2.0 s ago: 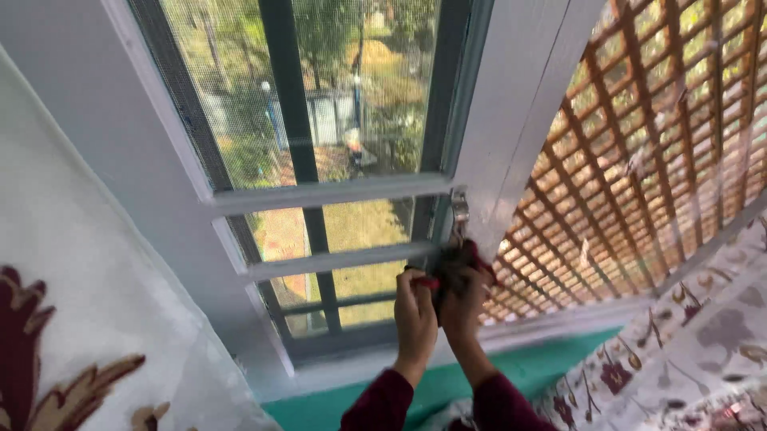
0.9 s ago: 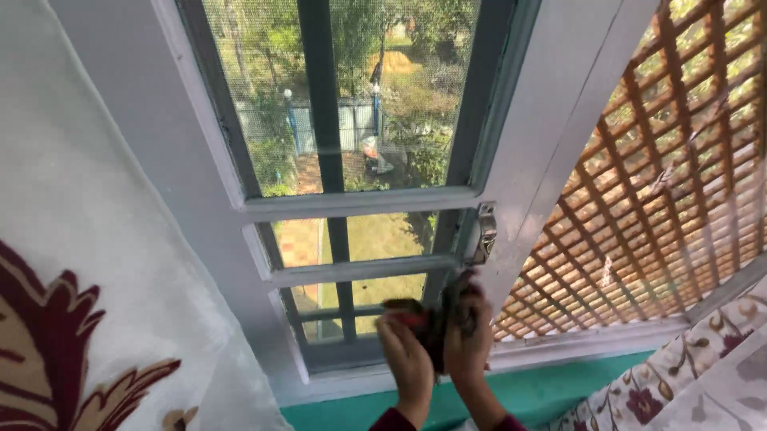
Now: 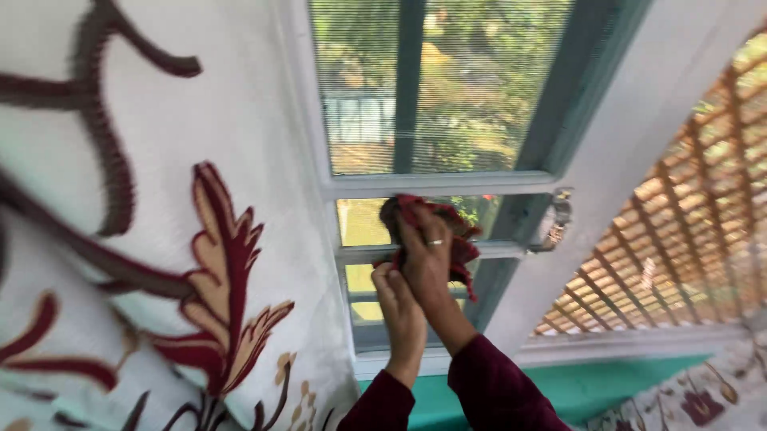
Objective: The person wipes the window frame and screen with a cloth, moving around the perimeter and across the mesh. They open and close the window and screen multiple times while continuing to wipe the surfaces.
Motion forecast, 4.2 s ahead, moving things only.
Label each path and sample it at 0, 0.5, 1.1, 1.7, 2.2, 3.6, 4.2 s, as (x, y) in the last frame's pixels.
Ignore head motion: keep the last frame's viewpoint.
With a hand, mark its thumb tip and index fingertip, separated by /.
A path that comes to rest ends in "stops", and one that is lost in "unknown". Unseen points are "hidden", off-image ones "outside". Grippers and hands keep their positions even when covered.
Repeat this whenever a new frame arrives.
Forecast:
dark cloth with red trim: (434, 237) (502, 261) (404, 267) (460, 316) (362, 303) (488, 369) (477, 363)
left hand: (394, 274)/(400, 265) (464, 291)/(478, 286) (375, 305)/(379, 296) (428, 326)/(430, 330) (323, 350)/(322, 341) (464, 377)/(464, 371) (482, 379)/(471, 362)
right hand: (408, 241)/(405, 215) (483, 267)/(493, 236) (397, 287)/(390, 255) (462, 315)/(486, 292) (346, 312)/(346, 285) (498, 375)/(505, 367) (485, 373)/(486, 360)

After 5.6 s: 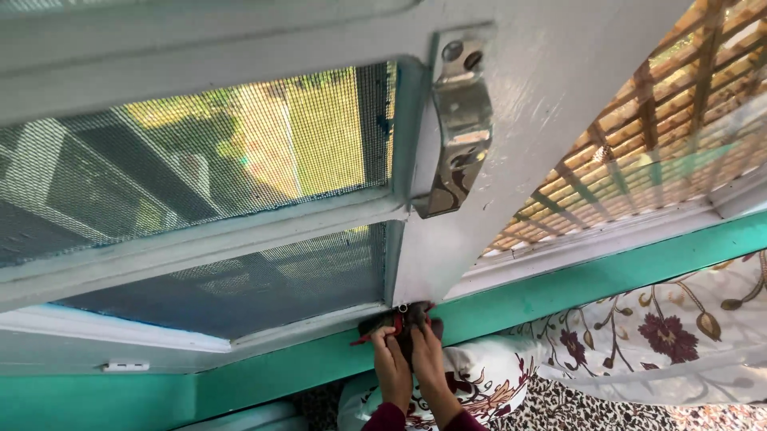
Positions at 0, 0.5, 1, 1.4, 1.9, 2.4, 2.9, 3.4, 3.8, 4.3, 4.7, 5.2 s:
dark cloth with red trim: (403, 328) (393, 333) (411, 355) (451, 256) outside hidden hidden hidden hidden hidden hidden hidden
white-framed mesh screen panel: (228, 144) (228, 144) (228, 144) (228, 144) (228, 144) (228, 144) (228, 144) outside outside hidden hidden hidden
left hand: (389, 334)/(393, 331) (389, 328)/(393, 325) (402, 363)/(409, 368) (409, 266)/(402, 240) (527, 248)/(531, 177) unknown
right hand: (419, 329)/(412, 321) (413, 320)/(402, 328) (404, 329)/(419, 339) (478, 220)/(461, 201) unknown

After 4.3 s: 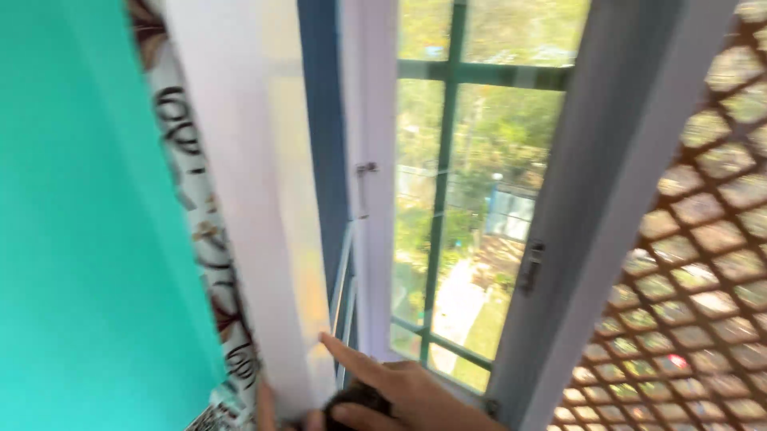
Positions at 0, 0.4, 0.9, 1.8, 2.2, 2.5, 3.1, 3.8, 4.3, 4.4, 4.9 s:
dark cloth with red trim: (357, 407) (197, 413) (185, 342) (129, 32) (233, 25) (275, 101) (268, 141) (162, 278) (286, 240) (265, 235) (158, 123)
white-framed mesh screen panel: (314, 192) (242, 210) (226, 189) (188, 177) stops
left hand: (315, 369)/(279, 333) (136, 382)/(78, 363) (138, 304)/(128, 291) (67, 67)/(62, 46) (233, 72)/(240, 54) (275, 147)/(282, 132) (309, 184)/(266, 140) (189, 323)/(166, 298) (286, 283)/(287, 271) (255, 284)/(255, 272) (151, 190)/(137, 168)
right hand: (342, 409)/(325, 332) (162, 379)/(152, 309) (196, 254)/(181, 279) (39, 13)/outside (259, 41)/outside (291, 120)/(286, 96) (283, 137)/(277, 102) (169, 283)/(163, 261) (297, 232)/(298, 216) (269, 224)/(271, 208) (95, 107)/(74, 95)

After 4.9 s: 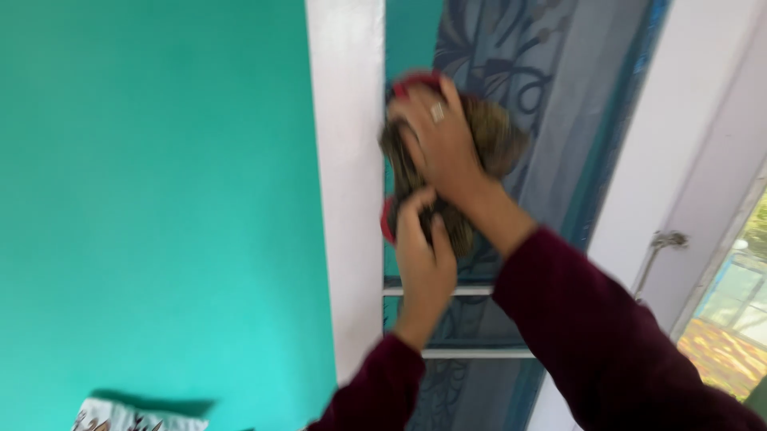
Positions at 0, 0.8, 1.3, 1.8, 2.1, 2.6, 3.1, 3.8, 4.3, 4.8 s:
dark cloth with red trim: (461, 150) (539, 250) (517, 316) (423, 343) (544, 339) (402, 379) (500, 395) outside (411, 381) (609, 388)
left hand: (434, 220)/(428, 194) (525, 300)/(544, 272) (474, 373)/(481, 333) (397, 409)/(394, 365) (500, 402)/(510, 372) outside/(377, 406) outside/(462, 405) outside (397, 416)/(389, 387) (556, 416)/(571, 400)
right hand: (406, 127)/(397, 114) (565, 227)/(561, 209) (493, 327)/(533, 308) (402, 341)/(401, 321) (532, 352)/(539, 329) (402, 385)/(402, 366) (509, 401)/(526, 386) outside (420, 384)/(424, 379) (628, 360)/(637, 345)

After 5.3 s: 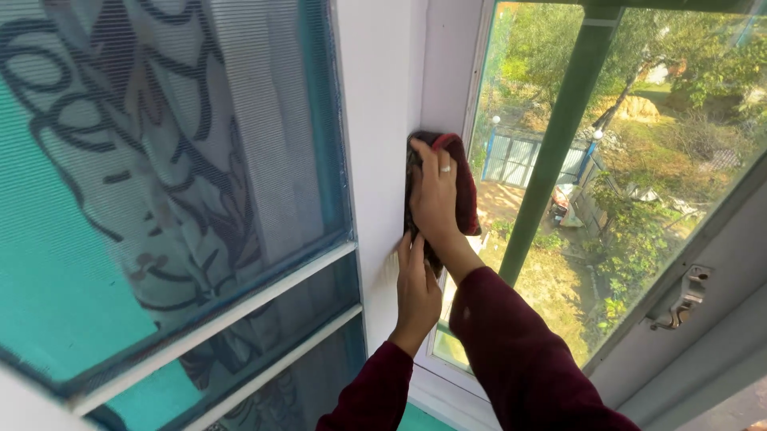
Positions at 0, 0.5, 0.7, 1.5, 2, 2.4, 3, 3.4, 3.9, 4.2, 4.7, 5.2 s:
dark cloth with red trim: (446, 192) (433, 243) (460, 195) outside outside outside outside outside (657, 310) (662, 301) (650, 352) outside
left hand: (423, 261)/(420, 231) (430, 312)/(434, 275) (438, 270)/(438, 235) (634, 160)/(685, 122) outside outside outside (719, 192)/outside (590, 347)/(613, 332) (601, 338)/(627, 323) (576, 364)/(595, 347) outside
right hand: (417, 167)/(415, 139) (426, 236)/(420, 224) (434, 186)/(427, 157) outside outside outside outside outside (661, 315)/(702, 307) (678, 295)/(710, 286) (637, 347)/(650, 349) outside

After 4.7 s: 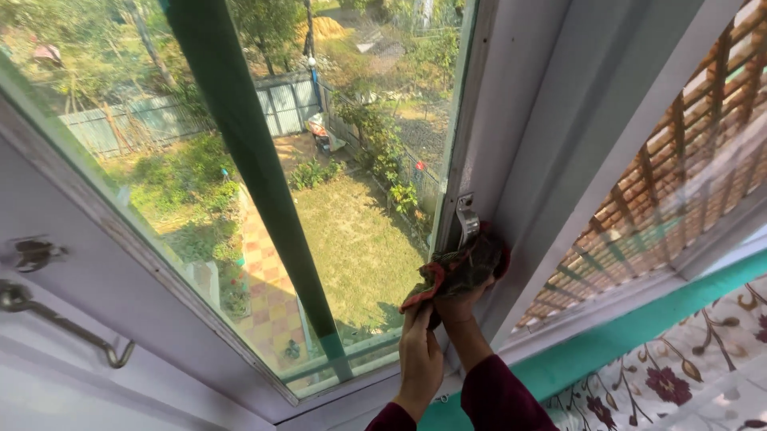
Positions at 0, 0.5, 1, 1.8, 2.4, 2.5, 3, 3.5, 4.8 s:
dark cloth with red trim: (461, 269) (441, 395) (427, 376) (420, 392) (422, 375) (424, 375) outside outside (549, 108)
left hand: (426, 331)/(430, 302) outside/(429, 417) (419, 398)/(418, 368) (404, 413)/(407, 401) (413, 386)/(419, 370) (411, 385)/(415, 366) (402, 397)/(407, 407) (429, 412)/(419, 404) outside
right hand: (449, 266)/(456, 260) (451, 391)/(457, 376) (439, 384)/(445, 369) (426, 391)/(432, 383) (440, 371)/(427, 363) (442, 370)/(430, 364) (431, 406)/(423, 420) (434, 355)/(427, 372) outside

